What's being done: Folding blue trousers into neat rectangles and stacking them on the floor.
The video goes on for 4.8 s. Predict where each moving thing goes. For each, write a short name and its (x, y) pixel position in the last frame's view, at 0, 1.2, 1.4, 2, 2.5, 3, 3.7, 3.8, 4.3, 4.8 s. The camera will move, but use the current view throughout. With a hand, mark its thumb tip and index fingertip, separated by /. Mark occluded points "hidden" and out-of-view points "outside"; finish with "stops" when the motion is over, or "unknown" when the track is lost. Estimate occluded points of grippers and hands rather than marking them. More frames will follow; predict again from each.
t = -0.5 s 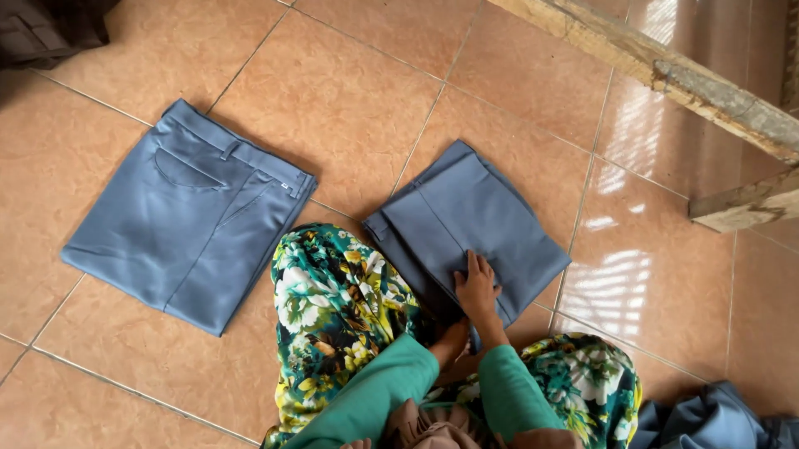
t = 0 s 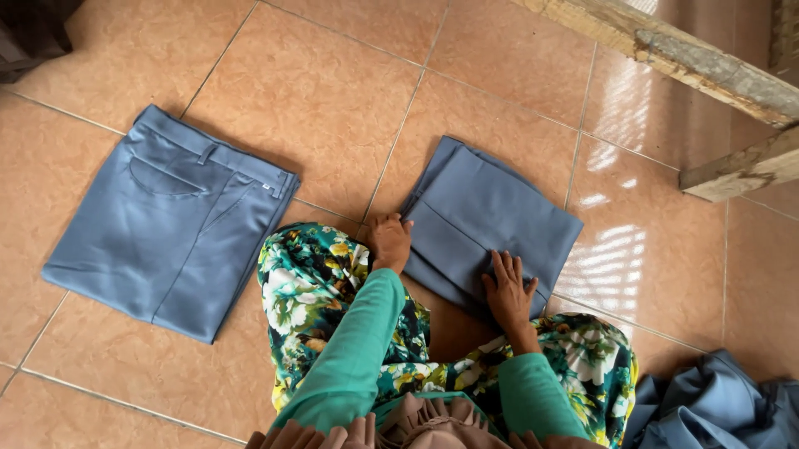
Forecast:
folded blue trousers: (492, 228) (487, 221) (487, 221) (487, 221) (479, 230) (444, 221) (473, 214) (473, 212) (468, 233) (390, 198)
left hand: (408, 223)/(397, 215) (432, 230)/(426, 203) (433, 228)/(427, 201) (430, 223)/(424, 197) (415, 231)/(377, 215) (419, 203)/(394, 187) (466, 274)/(449, 299) (463, 264)/(446, 282) (465, 261)/(445, 254) (319, 195)/(309, 180)
right hand: (484, 275)/(495, 252) (527, 247)/(546, 237) (492, 220)/(508, 204) (477, 255)/(501, 233) (462, 298)/(492, 254) (487, 304)/(478, 271) (493, 281)/(504, 274) (494, 281)/(502, 275) (516, 247)/(508, 250) (479, 165)/(482, 163)

